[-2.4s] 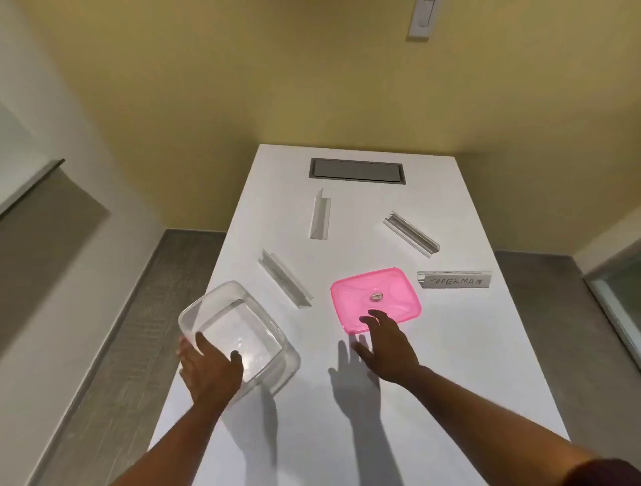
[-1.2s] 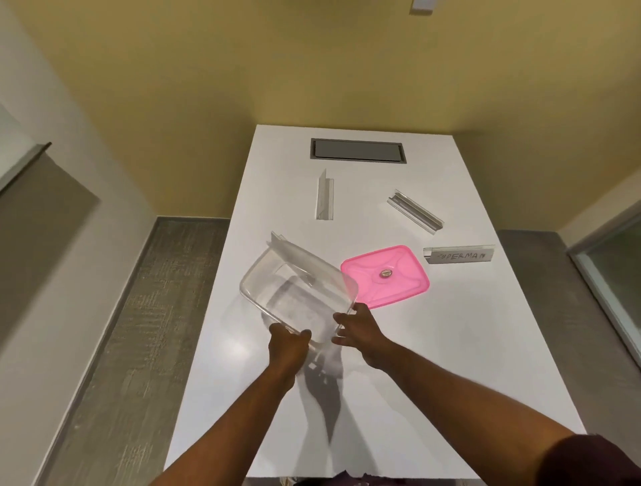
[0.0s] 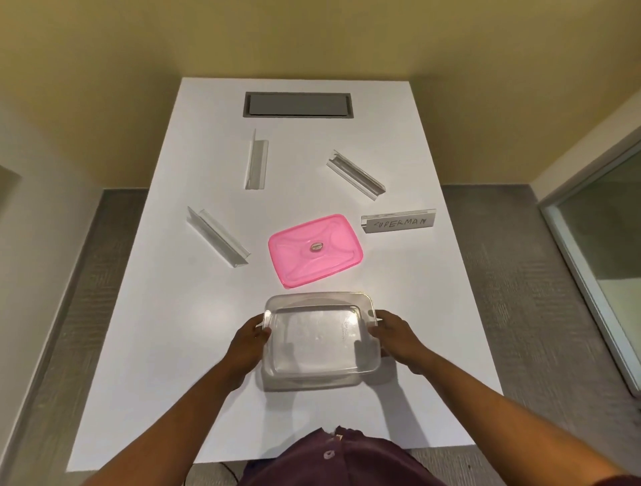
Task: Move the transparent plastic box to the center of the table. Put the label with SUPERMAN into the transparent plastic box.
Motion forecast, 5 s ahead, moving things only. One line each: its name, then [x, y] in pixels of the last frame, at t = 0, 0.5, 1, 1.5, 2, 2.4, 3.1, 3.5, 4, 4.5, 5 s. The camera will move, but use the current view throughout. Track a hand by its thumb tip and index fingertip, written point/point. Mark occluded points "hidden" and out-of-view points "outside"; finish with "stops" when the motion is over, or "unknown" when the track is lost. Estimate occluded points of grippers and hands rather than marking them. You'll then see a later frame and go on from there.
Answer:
SUPERMAN label: [399, 221] [399, 221] [399, 221] [399, 224] [370, 245] [321, 310] [318, 338] [317, 342] [315, 326] [312, 325] [309, 325]
left hand: [269, 329]/[273, 319] [284, 277]/[270, 266] [359, 224]/[360, 224] [379, 215]/[364, 211] [336, 239]/[328, 224] [272, 320]/[273, 292] [273, 342]/[278, 328] [268, 338]/[274, 337] [266, 338]/[277, 310] [265, 338]/[277, 305] [267, 337]/[280, 303]
right hand: [374, 329]/[365, 319] [401, 269]/[396, 282] [428, 216]/[441, 215] [426, 217]/[435, 212] [405, 245]/[417, 228] [366, 320]/[363, 298] [362, 355]/[357, 338] [374, 342]/[365, 347] [372, 348]/[362, 345] [343, 339]/[332, 329] [331, 336]/[326, 326]

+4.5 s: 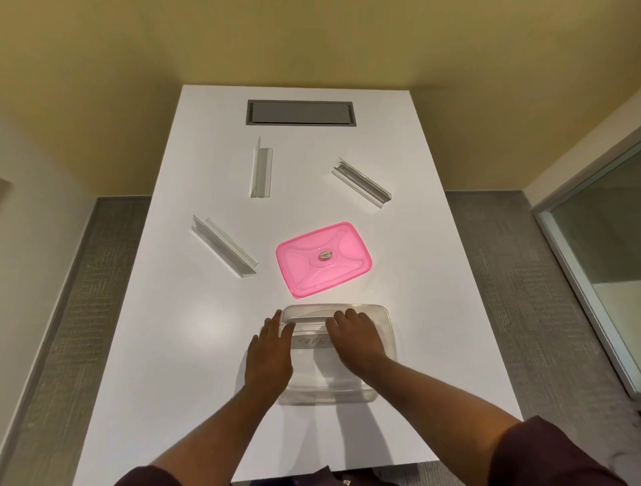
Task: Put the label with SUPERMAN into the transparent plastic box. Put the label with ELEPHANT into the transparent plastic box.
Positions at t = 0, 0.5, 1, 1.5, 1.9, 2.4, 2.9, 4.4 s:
ELEPHANT label: [224, 246] [224, 246] [224, 246] [221, 247] [223, 249] [249, 242] [313, 306] [332, 372]
left hand: [279, 351]/[290, 317] [281, 350]/[293, 315] [233, 295]/[217, 276] [189, 232]/[180, 222] [209, 226]/[195, 221] [247, 245]/[239, 234] [305, 313]/[309, 279] [306, 367]/[312, 353]
right hand: [358, 350]/[347, 340] [344, 348]/[339, 337] [289, 275]/[293, 285] [234, 263]/[247, 256] [243, 259]/[236, 259] [255, 287]/[254, 279] [323, 308]/[317, 280] [353, 370]/[342, 352]

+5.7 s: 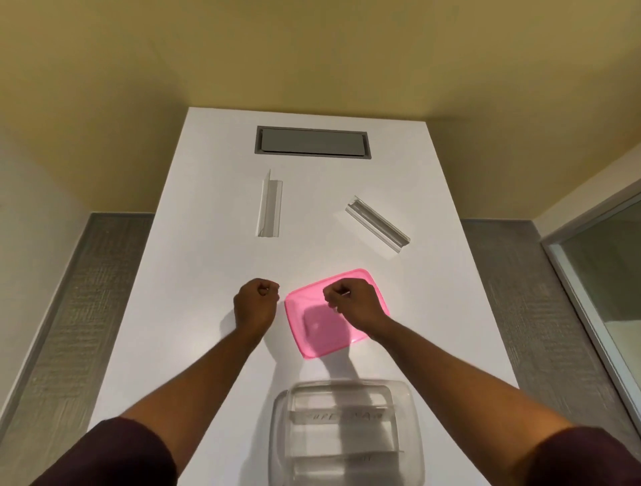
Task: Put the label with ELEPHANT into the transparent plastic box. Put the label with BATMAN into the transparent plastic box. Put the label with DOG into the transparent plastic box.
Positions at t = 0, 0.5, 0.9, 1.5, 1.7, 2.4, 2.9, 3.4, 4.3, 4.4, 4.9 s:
BATMAN label: [269, 205] [269, 202] [270, 204] [318, 273] [337, 299] [353, 423] [348, 449] [345, 459] [344, 469] stops
left hand: [273, 291]/[279, 290] [248, 262]/[235, 244] [249, 263]/[236, 244] [297, 281]/[296, 272] [332, 337]/[324, 305] [313, 441]/[330, 409] [309, 453]/[332, 428] [309, 457]/[320, 442] [327, 409]/[331, 409] [322, 383]/[328, 384] [348, 264]/[352, 264]
right hand: [328, 296]/[327, 300] [260, 212]/[270, 217] [267, 217]/[268, 211] [311, 307]/[311, 296] [322, 341]/[326, 327] [378, 435]/[380, 377] [381, 457]/[370, 423] [379, 462]/[367, 435] [392, 405]/[394, 410] [399, 384]/[399, 388] [411, 276]/[407, 278]

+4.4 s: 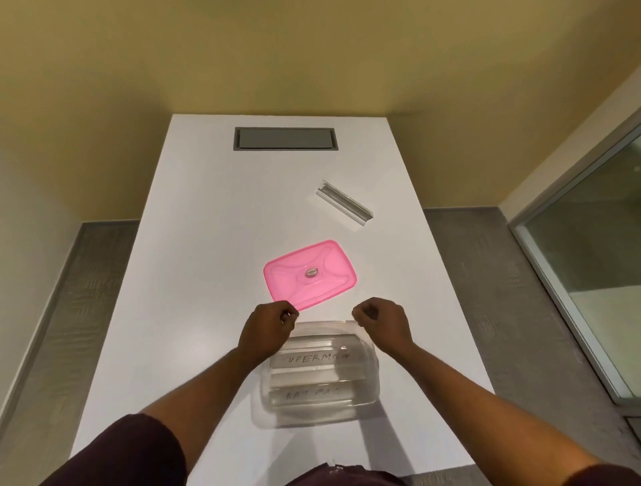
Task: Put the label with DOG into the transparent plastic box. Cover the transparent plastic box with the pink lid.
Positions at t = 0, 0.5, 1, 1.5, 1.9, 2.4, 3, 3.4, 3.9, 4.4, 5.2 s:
DOG label: [346, 202] [346, 202] [347, 204] [346, 205] [341, 227] [312, 270] [307, 275] [316, 339] [314, 356] stops
left hand: [292, 318]/[297, 319] [313, 228]/[316, 229] [327, 184]/[321, 176] [325, 181]/[327, 181] [308, 219]/[305, 216] [276, 257]/[262, 239] [289, 299]/[283, 270] [302, 347]/[313, 318] [280, 381]/[298, 357] [279, 398]/[291, 362] [280, 313]/[287, 310]
right hand: [356, 315]/[356, 319] [366, 234]/[364, 236] [375, 201]/[372, 209] [374, 216]/[378, 214] [376, 240]/[378, 232] [345, 292]/[346, 294] [319, 307]/[339, 289] [337, 344]/[321, 323] [338, 362]/[321, 348] [337, 358]/[323, 344] [327, 296]/[329, 297]

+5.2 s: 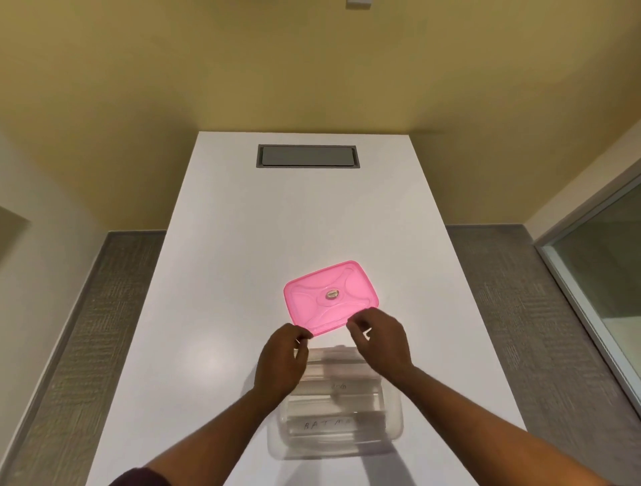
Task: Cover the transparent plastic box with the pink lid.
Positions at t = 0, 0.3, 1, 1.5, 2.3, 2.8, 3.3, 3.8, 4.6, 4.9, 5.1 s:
pink lid: [332, 297] [332, 297] [327, 294] [327, 306] [337, 393] stops
left hand: [301, 341]/[309, 338] [296, 317]/[291, 314] [294, 295]/[284, 293] [277, 314]/[267, 296] [276, 413]/[274, 378] [283, 410]/[277, 374] [285, 423]/[279, 445] [289, 421]/[275, 444] [284, 358]/[294, 355] stops
right hand: [351, 325]/[353, 326] [354, 305]/[365, 294] [358, 287]/[373, 274] [374, 312]/[384, 295] [396, 402]/[398, 380] [399, 406]/[401, 385] [393, 412]/[400, 422] [393, 413]/[402, 425] [399, 345]/[389, 365] [389, 345]/[390, 362] [387, 343]/[394, 363]

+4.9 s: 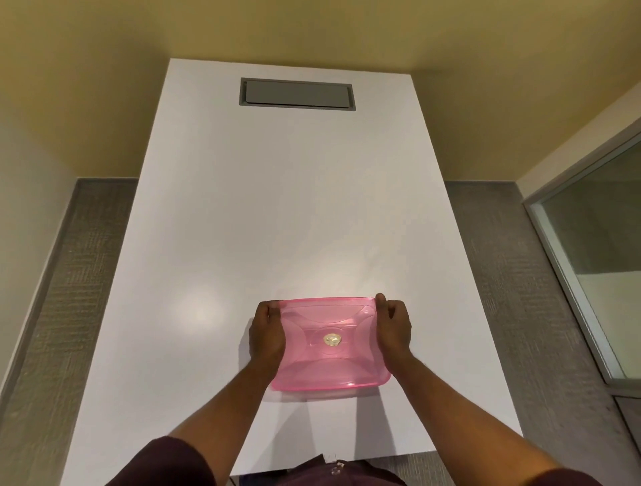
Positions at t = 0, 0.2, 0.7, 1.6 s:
transparent plastic box: [330, 353] [330, 353] [330, 352] [319, 293]
pink lid: [332, 343] [332, 342] [331, 342] [320, 281]
left hand: [271, 305]/[281, 307] [270, 305]/[280, 307] [274, 302]/[279, 306] [267, 263]/[271, 268]
right hand: [381, 297]/[380, 313] [379, 295]/[384, 314] [380, 294]/[379, 316] [369, 260]/[365, 271]

